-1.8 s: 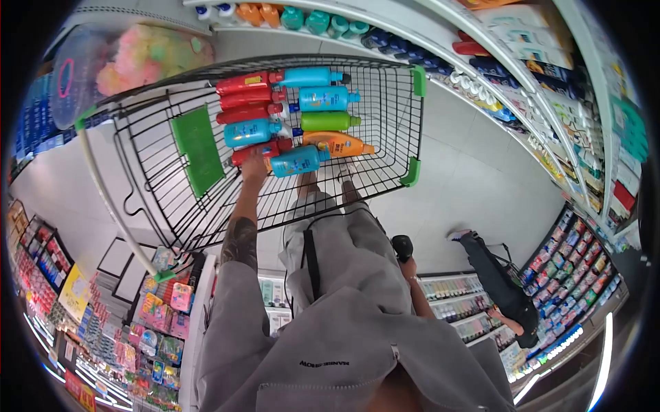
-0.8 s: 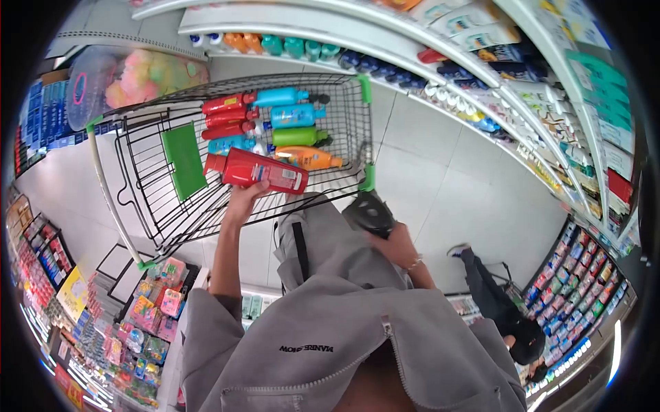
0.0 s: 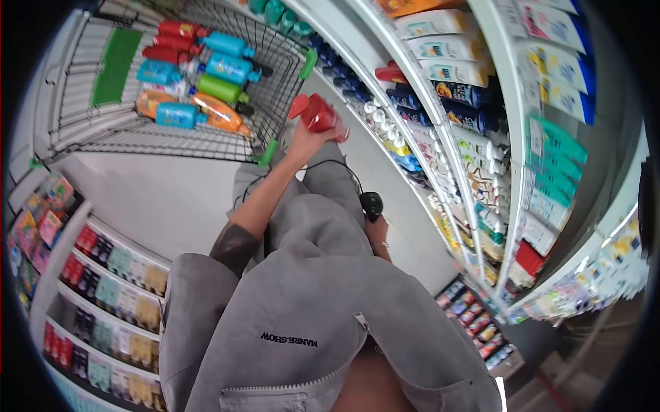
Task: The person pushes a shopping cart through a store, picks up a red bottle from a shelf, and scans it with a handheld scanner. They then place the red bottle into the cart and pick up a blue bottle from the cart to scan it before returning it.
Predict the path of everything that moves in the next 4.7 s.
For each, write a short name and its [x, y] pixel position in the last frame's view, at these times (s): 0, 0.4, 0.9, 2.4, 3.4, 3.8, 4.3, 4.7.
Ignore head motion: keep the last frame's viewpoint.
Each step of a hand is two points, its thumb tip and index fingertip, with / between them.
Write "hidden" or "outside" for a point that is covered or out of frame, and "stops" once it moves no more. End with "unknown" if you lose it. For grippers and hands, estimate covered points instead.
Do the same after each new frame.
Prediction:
black handheld scanner: [371, 204] [397, 174] [423, 165] [384, 177] [381, 179] [412, 148] [472, 168] [470, 211]
red shampoo bottle: [319, 115] [339, 81] [379, 39] [409, 31] stops
red shampoo bottle: [165, 55] [165, 55] [165, 55] [165, 55] [154, 84] [331, 242] [364, 120] [340, 164]
left hand: [339, 129]/[327, 105] [359, 93]/[341, 76] [389, 50]/[373, 35] [205, 78]/[194, 62] [139, 104]/[115, 81] [326, 403]/[320, 399] [381, 156]/[348, 108] [325, 168]/[361, 118]
right hand: [365, 213]/[373, 213] [393, 186]/[402, 182] [421, 174]/[426, 168] [379, 190]/[389, 186] [377, 193]/[385, 184] [409, 163]/[416, 157] [464, 190]/[460, 184] [467, 237]/[463, 227]

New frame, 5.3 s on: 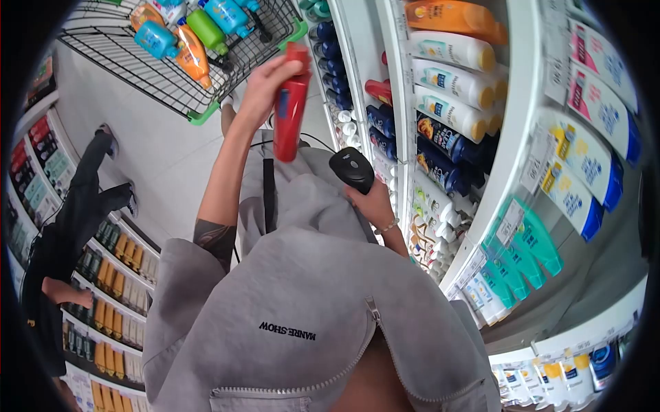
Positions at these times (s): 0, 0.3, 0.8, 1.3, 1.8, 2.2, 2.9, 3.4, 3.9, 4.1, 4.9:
black handheld scanner: [352, 169] [346, 186] [337, 198] [337, 196] [345, 202] hidden hidden [316, 178] [267, 167] [259, 166] [316, 117]
red shampoo bottle: [291, 103] [332, 70] [375, 50] [384, 50] [392, 55] [393, 54] [397, 50] stops
red shampoo bottle: outside outside outside outside outside outside outside outside outside outside [224, 53]
left hand: [298, 66]/[305, 64] [349, 80]/[348, 63] [390, 73]/[398, 64] [408, 72]/[413, 59] [384, 55]/[399, 67] [386, 49]/[407, 53] [390, 45]/[404, 51] [297, 26]/[303, 22] outside outside [153, 22]/outside
right hand: [345, 190]/[349, 183] [342, 199]/[350, 194] [333, 210]/[342, 209] [333, 207]/[343, 207] [333, 207]/[343, 204] [335, 209]/[346, 205] [331, 209]/[341, 210] [310, 192]/[320, 189] [257, 182]/[271, 180] [251, 179]/[265, 179] [297, 143]/[299, 137]

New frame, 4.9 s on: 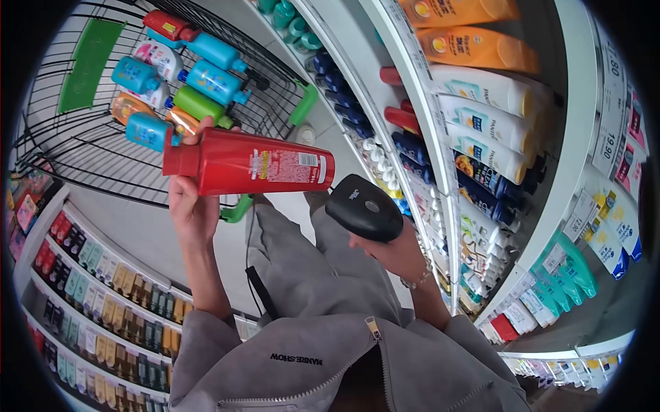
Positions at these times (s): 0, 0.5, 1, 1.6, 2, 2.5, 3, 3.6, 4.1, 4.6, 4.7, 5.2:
black handheld scanner: [364, 208] [384, 227] [378, 236] [382, 235] [387, 240] [364, 230] [318, 228] [298, 230] [360, 210] [391, 212] [398, 218] [387, 236]
red shampoo bottle: [253, 163] [365, 112] [402, 103] [400, 100] [405, 98] [405, 98] [405, 98] [405, 98] [405, 98] [405, 98] [405, 98] hidden
red shampoo bottle: [169, 26] [169, 26] [169, 26] [169, 26] [169, 26] [169, 26] [168, 24] [155, 24] [187, 142] [323, 135] [345, 127] [399, 100]
left hand: [180, 180]/[195, 128] [374, 123]/[359, 104] [408, 113]/[402, 98] [426, 116]/[431, 102] [433, 120]/[436, 107] [385, 133]/[384, 124] [171, 49]/[178, 32] [147, 28]/[144, 14] [94, 152]/[103, 117] [329, 143]/[311, 119] [359, 136]/[341, 119] [407, 109]/[395, 97]
right hand: [356, 237]/[355, 229] [383, 242]/[390, 236] [379, 250]/[386, 243] [381, 250]/[387, 239] [379, 250]/[386, 238] [367, 246]/[374, 238] [318, 245]/[331, 238] [300, 247]/[312, 238] [354, 234]/[361, 222] [385, 237]/[387, 227] [393, 235]/[397, 227] [387, 251]/[393, 246]

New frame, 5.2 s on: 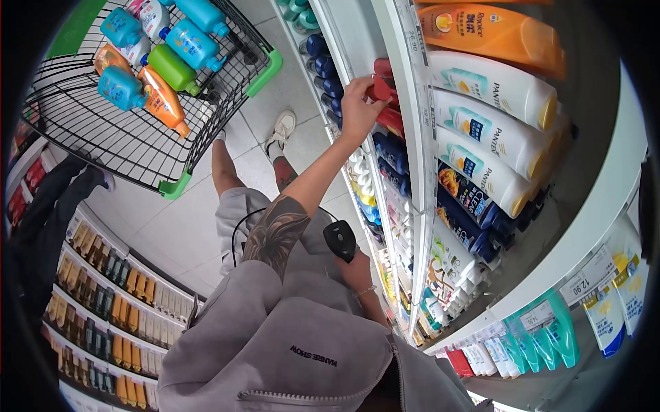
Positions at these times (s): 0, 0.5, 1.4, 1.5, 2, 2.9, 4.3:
shopping cart with green trim: [144, 82] [144, 82] [144, 82] [144, 82] [144, 82] [144, 82] [133, 29]
black handheld scanner: [340, 240] [343, 241] [345, 199] [342, 198] [230, 224] [28, 163] hidden
left hand: [387, 99]/[376, 84] [401, 114]/[406, 97] [182, 235]/[185, 240] [152, 241]/[156, 240] [126, 269]/[127, 265] [30, 241]/[34, 236] unknown
right hand: [337, 257]/[345, 252] [338, 257]/[347, 251] [334, 216]/[340, 214] [330, 214]/[337, 211] [218, 241]/[233, 235] [30, 180]/[36, 166] unknown

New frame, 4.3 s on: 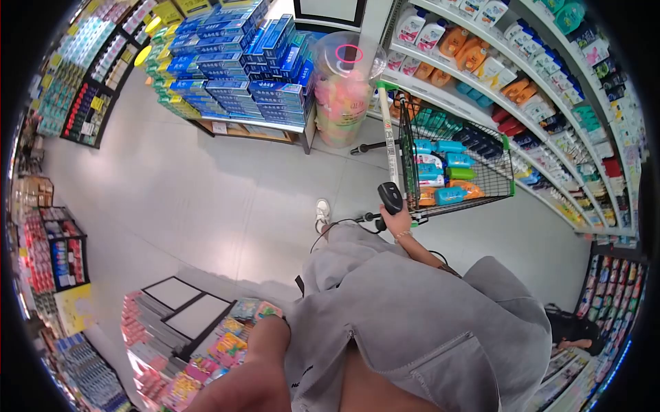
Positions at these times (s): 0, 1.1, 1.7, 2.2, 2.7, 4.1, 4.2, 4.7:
shopping cart with green trim: [443, 165] [437, 160] [441, 154] [445, 157] [461, 170] [509, 208] [512, 211] [520, 222]
black handheld scanner: [390, 197] [386, 180] [379, 129] [397, 121] [433, 124] [519, 175] [523, 179] [538, 194]
right hand: [382, 207]/[395, 203] [378, 190]/[391, 179] [384, 137]/[384, 135] [400, 131]/[406, 127] [433, 137]/[439, 133] [520, 183]/[519, 181] [523, 186]/[523, 184] [537, 201]/[537, 200]

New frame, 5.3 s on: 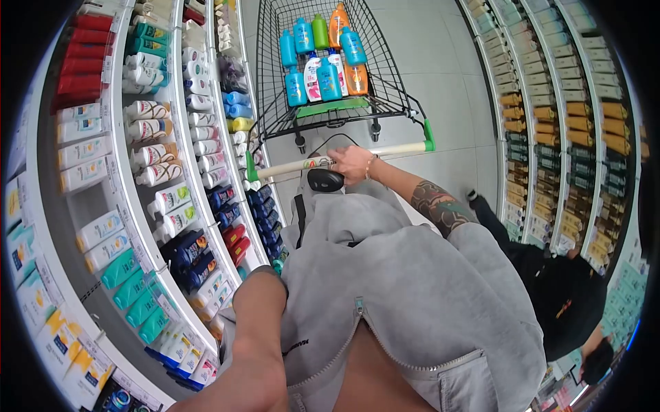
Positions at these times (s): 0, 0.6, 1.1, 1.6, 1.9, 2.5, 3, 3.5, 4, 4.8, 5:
shopping cart with green trim: [328, 77] [300, 1] outside outside outside outside outside outside hidden hidden hidden
black handheld scanner: [325, 179] [311, 77] [298, 17] outside outside outside outside outside outside hidden hidden
right hand: [343, 179]/[333, 168] [327, 73]/[317, 71] [315, 14]/[305, 11] outside outside outside outside outside outside unknown

